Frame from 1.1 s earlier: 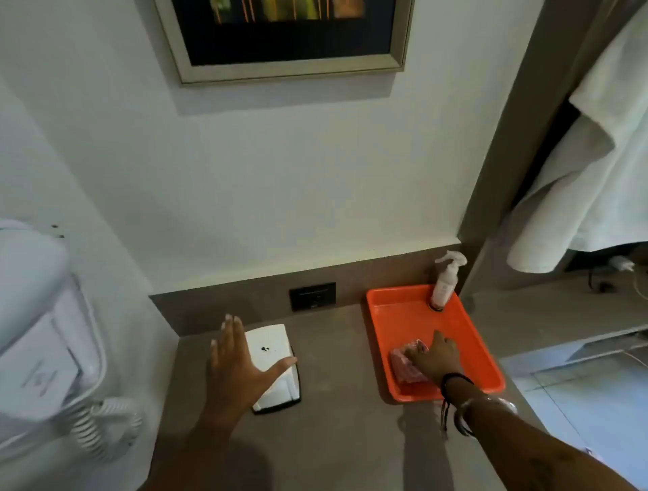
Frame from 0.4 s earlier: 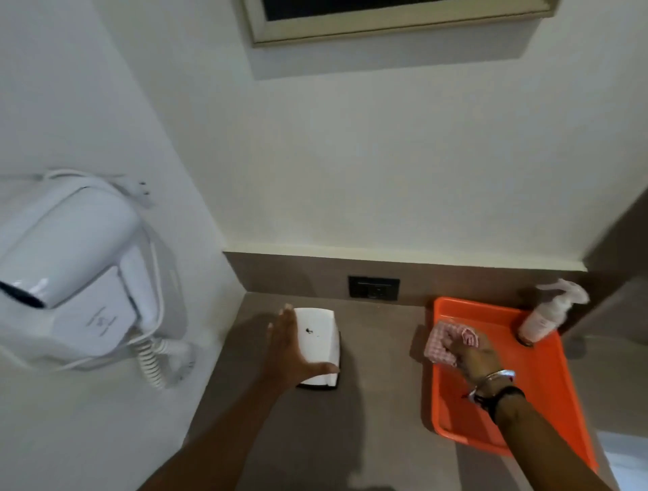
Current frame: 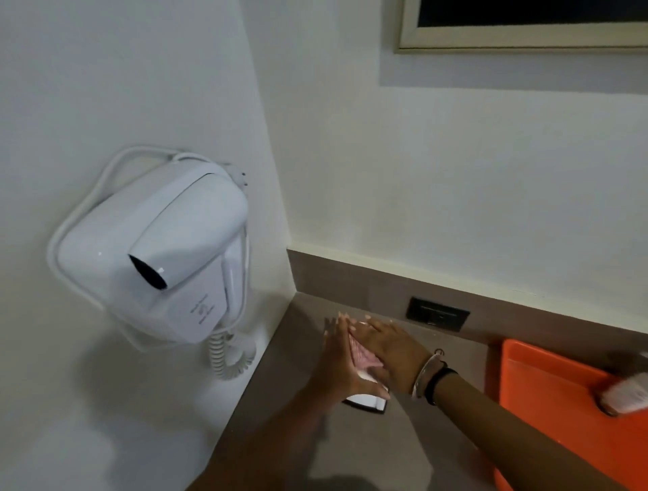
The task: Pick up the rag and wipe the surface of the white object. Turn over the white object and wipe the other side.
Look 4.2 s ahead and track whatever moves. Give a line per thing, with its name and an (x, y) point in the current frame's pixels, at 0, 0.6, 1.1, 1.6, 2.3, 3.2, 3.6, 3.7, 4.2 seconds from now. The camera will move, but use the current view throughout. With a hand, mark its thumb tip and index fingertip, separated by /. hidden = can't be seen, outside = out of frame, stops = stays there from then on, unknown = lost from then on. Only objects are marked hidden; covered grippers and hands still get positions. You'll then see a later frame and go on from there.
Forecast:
pink checkered rag: (364, 357) (382, 367) (462, 390) (403, 370) (485, 392) (414, 403) (389, 401) (385, 402) (441, 404)
white box with black base: (367, 383) (365, 367) (374, 364) (382, 369) (384, 373) (380, 388) (373, 383) stops
left hand: (392, 388)/(342, 314) (384, 394)/(361, 316) (395, 378)/(367, 312) (381, 342)/(365, 315) (389, 404)/(397, 327) (400, 348)/(371, 318) (396, 339)/(368, 316) (395, 335)/(367, 317) (401, 326)/(375, 319)
right hand: (365, 365)/(353, 325) (389, 405)/(368, 354) (451, 388)/(446, 370) (421, 341)/(396, 348) (506, 378)/(468, 371) (431, 391)/(412, 384) (407, 386)/(394, 381) (398, 383)/(387, 379) (456, 402)/(431, 383)

